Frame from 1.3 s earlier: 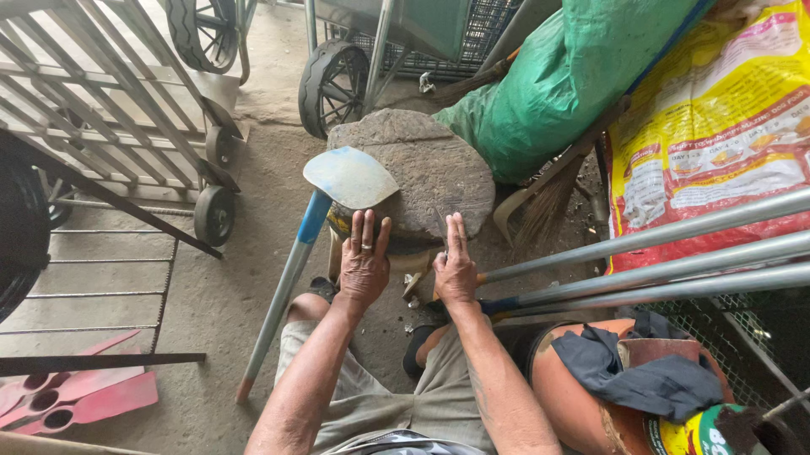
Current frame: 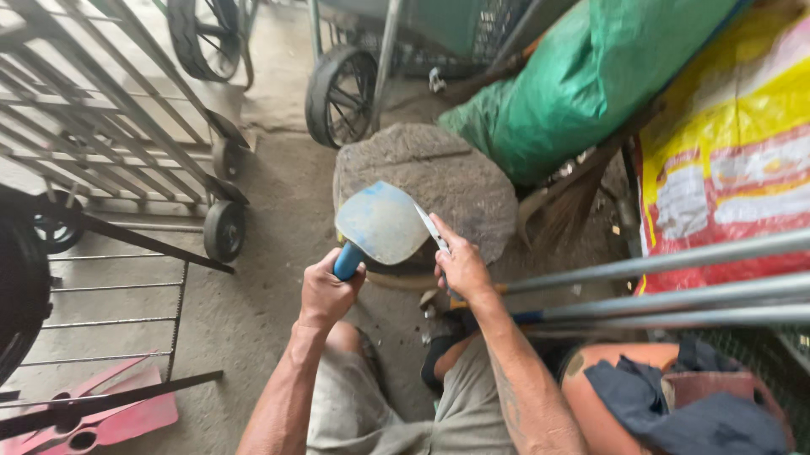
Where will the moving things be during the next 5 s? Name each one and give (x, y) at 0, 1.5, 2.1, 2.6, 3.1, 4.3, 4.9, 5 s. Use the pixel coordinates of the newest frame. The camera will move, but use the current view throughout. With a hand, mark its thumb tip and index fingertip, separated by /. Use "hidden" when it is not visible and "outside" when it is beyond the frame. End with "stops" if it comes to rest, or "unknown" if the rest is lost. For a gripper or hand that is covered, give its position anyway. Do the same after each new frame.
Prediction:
long-handled hoe with blue blade: (372, 229) (374, 233) (375, 240) (367, 230) (370, 246) stops
metal scissors with blue handles: (439, 240) (428, 247) (402, 276) (455, 272) (439, 283) (443, 283) (431, 300) (437, 285)
left hand: (363, 264)/(351, 263) (364, 269)/(350, 268) (364, 262)/(350, 259) (346, 259)/(345, 246) (353, 274)/(352, 259) (352, 266)/(346, 255) stops
right hand: (440, 255)/(431, 215) (440, 287)/(427, 239) (425, 295)/(401, 241) (452, 288)/(456, 242) (439, 305)/(443, 259) (441, 312)/(445, 265) (436, 309)/(438, 260) (438, 310)/(439, 258)

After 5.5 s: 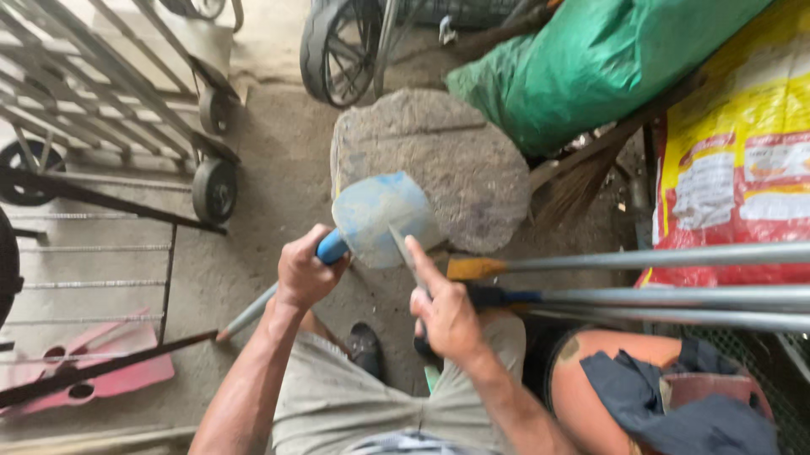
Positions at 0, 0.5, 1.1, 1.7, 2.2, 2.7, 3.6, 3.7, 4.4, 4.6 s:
metal scissors with blue handles: (410, 262) (397, 247) (383, 238) (391, 212) (396, 216) (415, 231) (402, 268) (395, 267) (449, 253) (415, 244)
right hand: (431, 289)/(420, 235) (423, 274)/(407, 222) (408, 260)/(380, 207) (401, 251)/(378, 197) (411, 257)/(391, 203) (425, 272)/(409, 222) (413, 298)/(402, 242) (411, 301)/(399, 250) (453, 275)/(449, 220) (432, 278)/(421, 227)

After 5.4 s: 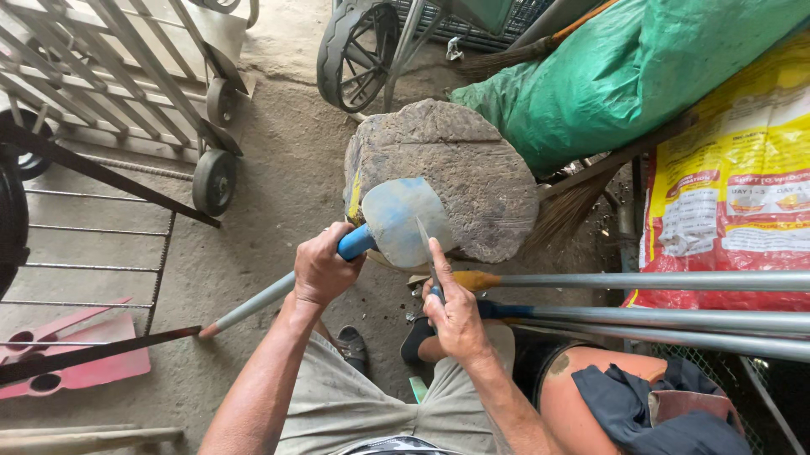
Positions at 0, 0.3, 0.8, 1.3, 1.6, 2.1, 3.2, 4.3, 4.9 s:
long-handled hoe with blue blade: (394, 226) (393, 226) (393, 225) (391, 228) (389, 223) (391, 228) (391, 226) (400, 253) (398, 250)
metal scissors with blue handles: (432, 265) (413, 252) (403, 254) (416, 252) (410, 251) (422, 256) (436, 252) (426, 253) (408, 241)
left hand: (362, 246)/(354, 231) (363, 245)/(355, 231) (363, 249)/(355, 233) (361, 251)/(356, 233) (361, 249)/(356, 232) (362, 248)/(357, 231) (365, 247)/(359, 231) (371, 272)/(368, 250) (372, 272)/(369, 253)
right hand: (434, 301)/(437, 242) (428, 306)/(425, 252) (433, 295)/(423, 249) (443, 288)/(429, 236) (442, 295)/(432, 246) (442, 294)/(440, 247) (449, 300)/(448, 253) (453, 292)/(442, 242) (446, 279)/(425, 232)

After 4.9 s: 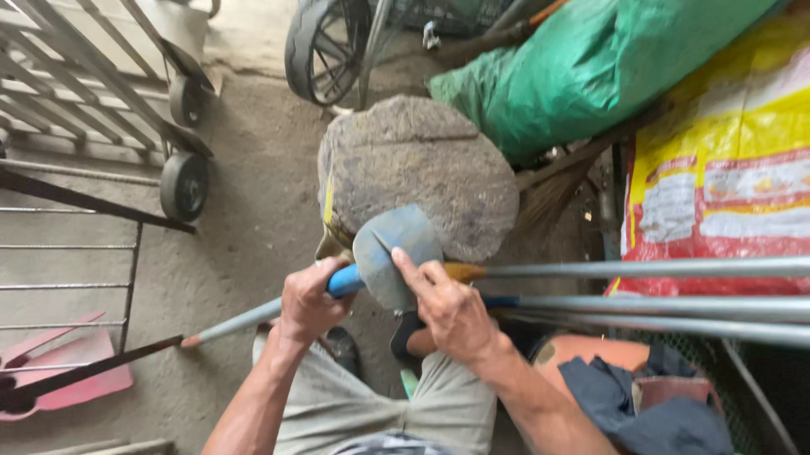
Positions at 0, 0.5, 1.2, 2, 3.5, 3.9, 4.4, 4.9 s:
metal scissors with blue handles: (390, 253) (382, 265) (403, 272) (449, 257) (414, 300) (413, 282) (445, 313) (431, 325)
right hand: (432, 289)/(407, 243) (430, 302)/(400, 253) (433, 319)/(411, 271) (453, 310)/(448, 261) (429, 343)/(423, 296) (425, 339)/(414, 287) (455, 333)/(448, 289) (429, 343)/(431, 293)

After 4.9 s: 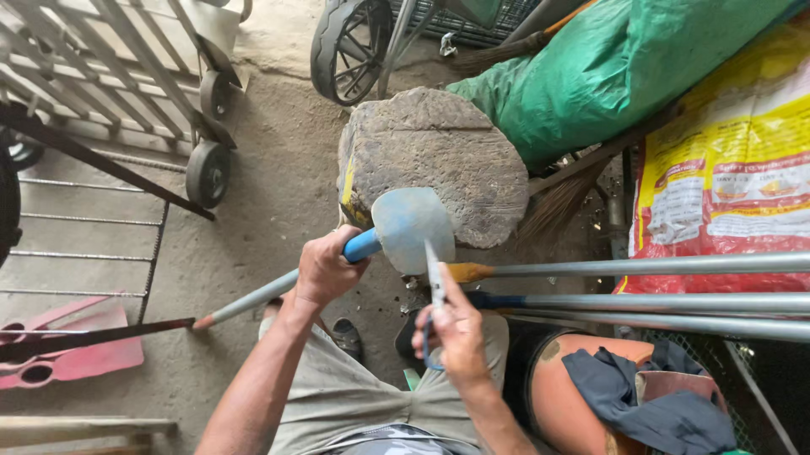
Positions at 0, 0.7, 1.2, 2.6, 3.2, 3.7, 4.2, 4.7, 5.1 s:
long-handled hoe with blue blade: (399, 233) (394, 239) (387, 242) (380, 229) (379, 213) (379, 209) (379, 203) (379, 205) (381, 211)
metal scissors with blue handles: (437, 294) (437, 245) (434, 238) (442, 246) (425, 240) (440, 227) (454, 227) (451, 252) (441, 274)
left hand: (367, 254)/(361, 238) (346, 258)/(343, 241) (343, 256)/(340, 239) (338, 226)/(329, 211) (353, 218)/(340, 191) (349, 205)/(347, 177) (349, 202)/(351, 175) (351, 200)/(351, 175) (353, 196)/(356, 170)
right hand: (434, 310)/(438, 266) (460, 305)/(449, 255) (462, 285)/(450, 242) (464, 279)/(450, 245) (455, 274)/(440, 237) (462, 270)/(448, 230) (467, 274)/(458, 238) (466, 298)/(460, 261) (468, 299)/(455, 264)

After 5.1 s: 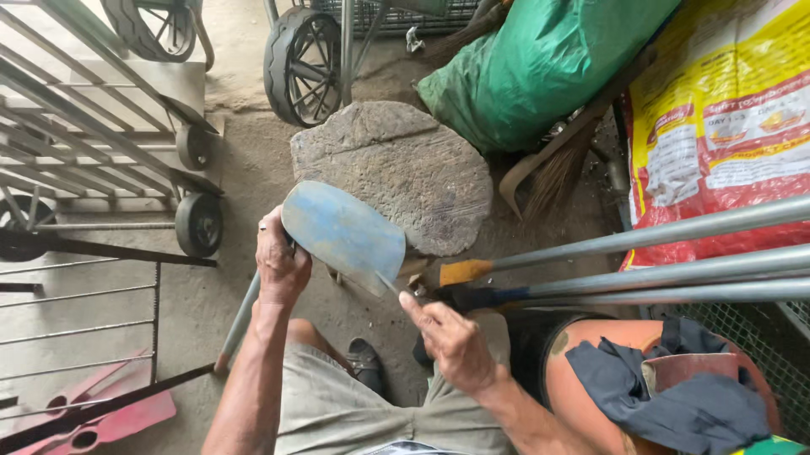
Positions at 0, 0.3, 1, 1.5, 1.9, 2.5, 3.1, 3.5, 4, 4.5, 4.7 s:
long-handled hoe with blue blade: (329, 231) (327, 227) (327, 223) (326, 219) (326, 228) (324, 223) (334, 252) (356, 276) (359, 280) (363, 290) (362, 290)
metal scissors with blue handles: (395, 289) (392, 284) (404, 235) (404, 233) (399, 246) (402, 242) (404, 248) (380, 266) (365, 292) (369, 280) (376, 251)
left hand: (298, 222)/(291, 196) (297, 220)/(289, 196) (293, 228)/(289, 202) (296, 226)/(289, 201) (296, 217)/(288, 195) (298, 223)/(292, 203) (297, 264)/(288, 240) (338, 307)/(339, 284) (343, 312)/(333, 299) (346, 312)/(336, 302) (349, 321)/(339, 314)
right hand: (430, 309)/(403, 278) (432, 307)/(404, 273) (432, 285)/(415, 247) (434, 276)/(419, 237) (431, 276)/(413, 239) (430, 290)/(412, 251) (431, 292)/(415, 252) (420, 308)/(397, 270) (405, 308)/(377, 279) (406, 307)/(373, 272) (409, 299)/(387, 263)

